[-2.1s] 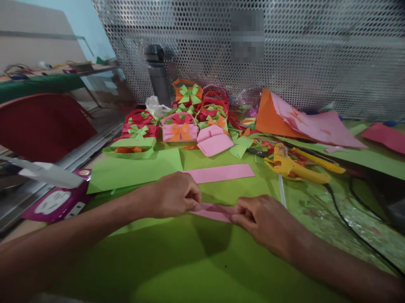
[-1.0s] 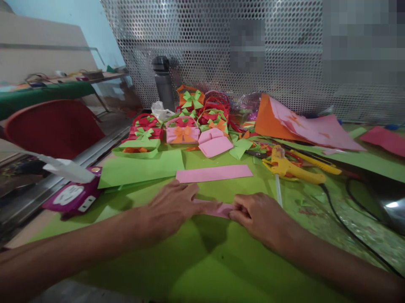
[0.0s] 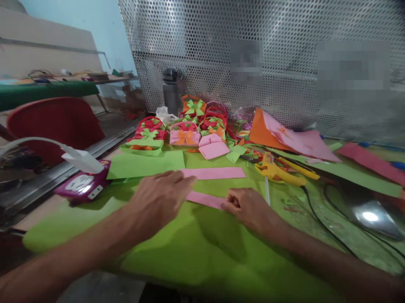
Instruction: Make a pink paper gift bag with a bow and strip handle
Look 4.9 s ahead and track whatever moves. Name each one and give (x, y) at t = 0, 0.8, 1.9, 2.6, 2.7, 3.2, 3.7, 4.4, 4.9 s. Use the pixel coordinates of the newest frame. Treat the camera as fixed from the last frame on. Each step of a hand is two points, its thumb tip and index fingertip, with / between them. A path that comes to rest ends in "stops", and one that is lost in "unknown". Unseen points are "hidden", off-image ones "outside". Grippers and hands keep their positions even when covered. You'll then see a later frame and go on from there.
pink paper strip: (214, 202) (226, 194) (232, 195) (226, 193) (226, 194) (217, 193) (222, 191) (216, 186) (210, 193)
left hand: (181, 186)/(192, 182) (328, 149)/(303, 157) (238, 200)/(216, 201) (206, 187)/(195, 189) (205, 185)/(192, 188) (218, 179)/(211, 183) (216, 187)/(214, 191) (222, 221)/(218, 195) (223, 244)/(210, 205)
right hand: (227, 204)/(230, 209) (239, 196)/(237, 197) (240, 197)/(239, 202) (237, 196)/(238, 202) (237, 196)/(238, 202) (228, 194)/(231, 199) (225, 193)/(229, 198) (233, 203)/(235, 205) (229, 191)/(229, 195)

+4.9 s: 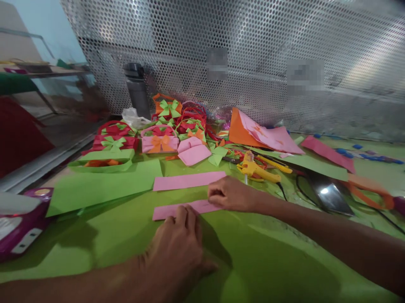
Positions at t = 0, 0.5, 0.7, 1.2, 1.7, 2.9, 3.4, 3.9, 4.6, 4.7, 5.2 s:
pink paper strip: (195, 207) (190, 210) (189, 210) (188, 209) (194, 208) (204, 202) (205, 204) (206, 208) stops
left hand: (215, 264)/(196, 219) (215, 284)/(194, 227) (214, 284)/(191, 223) (211, 270)/(189, 228) (205, 262)/(188, 230) (198, 210)/(198, 205) (197, 205)/(196, 210) (201, 207)/(202, 214) (198, 200)/(192, 215) (197, 199)/(193, 215) (196, 199)/(191, 211)
right hand: (216, 201)/(216, 205) (200, 211)/(208, 214) (198, 214)/(208, 214) (201, 214)/(212, 209) (233, 207)/(241, 208) (236, 208)/(227, 203) (233, 212)/(223, 208) (229, 207)/(225, 213) (229, 200)/(229, 212) (229, 199)/(230, 212) (229, 200)/(232, 211)

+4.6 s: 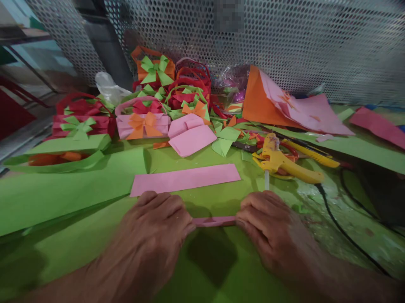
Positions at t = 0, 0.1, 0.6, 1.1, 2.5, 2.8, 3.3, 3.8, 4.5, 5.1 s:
pink paper strip: (206, 222) (206, 222) (208, 221) (210, 221) (223, 215) (222, 218) (201, 223) (204, 223) (204, 221) (199, 221)
left hand: (191, 218)/(184, 235) (190, 215)/(185, 234) (191, 211)/(183, 227) (205, 221)/(211, 222) (187, 223)/(215, 218) (192, 228)/(214, 218) (192, 228)/(181, 234) (184, 230)/(189, 226) (178, 229)/(188, 225) (188, 227)/(182, 227)
right hand: (241, 216)/(239, 231) (240, 215)/(240, 232) (239, 213)/(244, 230) (239, 213)/(245, 230) (252, 197)/(249, 206) (249, 198)/(246, 205) (203, 226)/(226, 225) (236, 222)/(253, 223) (269, 219)/(282, 233) (196, 230)/(213, 230)

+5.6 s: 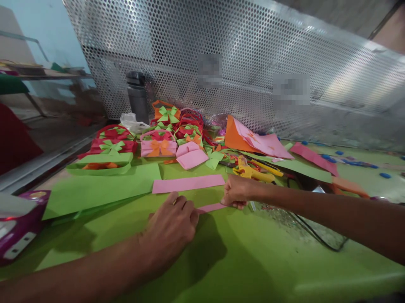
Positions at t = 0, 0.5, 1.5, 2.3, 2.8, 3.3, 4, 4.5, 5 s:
right hand: (227, 205)/(231, 205) (240, 201)/(245, 203) (227, 204)/(229, 206) (220, 203)/(224, 211) (221, 202)/(226, 211) (222, 202)/(226, 210) (222, 203)/(226, 209) (222, 199)/(225, 208) (224, 199)/(225, 205)

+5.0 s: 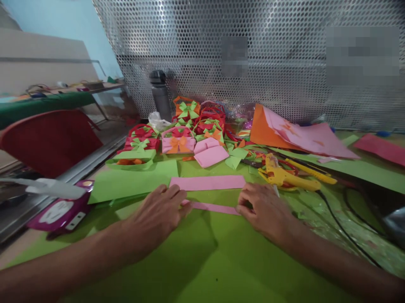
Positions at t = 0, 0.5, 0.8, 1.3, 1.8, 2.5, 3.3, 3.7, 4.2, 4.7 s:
pink paper strip: (218, 209) (221, 208) (225, 207) (233, 211) (230, 218) (224, 215) (230, 219) (229, 217) (226, 215) (234, 217)
left hand: (180, 207)/(192, 206) (170, 211)/(176, 211) (184, 193)/(183, 203) (236, 209)/(219, 213) (234, 224)/(213, 226) (195, 204)/(180, 206) (238, 228)/(220, 225) (219, 212)/(208, 215) (188, 193)/(175, 196) (212, 215)/(212, 225)
right hand: (243, 203)/(244, 211) (242, 204)/(241, 209) (240, 206)/(239, 211) (246, 210)/(242, 216) (247, 220)/(244, 228) (243, 219)/(244, 229) (241, 219)/(242, 227) (242, 219)/(243, 228) (241, 219)/(244, 229) (240, 216)/(245, 222)

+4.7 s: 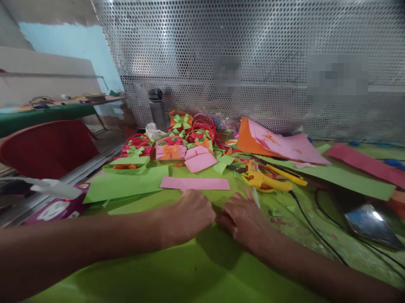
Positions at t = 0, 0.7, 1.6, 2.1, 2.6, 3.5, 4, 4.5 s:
pink paper strip: (217, 217) (221, 213) (220, 191) hidden hidden (202, 164) stops
pink paper strip: (195, 183) (195, 183) (195, 183) (195, 183) (195, 183) (188, 187) (208, 201) (204, 211)
left hand: (197, 215)/(196, 224) (208, 210)/(209, 206) (196, 189)/(201, 194) (199, 193)/(202, 198) (187, 176)/(192, 182) (201, 202)/(203, 197) (203, 204)/(201, 205) (196, 212)/(196, 221)
right hand: (222, 215)/(226, 221) (233, 212)/(229, 219) (246, 202)/(235, 203) (232, 196)/(227, 191) (251, 187)/(241, 190) (221, 196)/(219, 197) (223, 210)/(222, 209) (229, 218)/(233, 227)

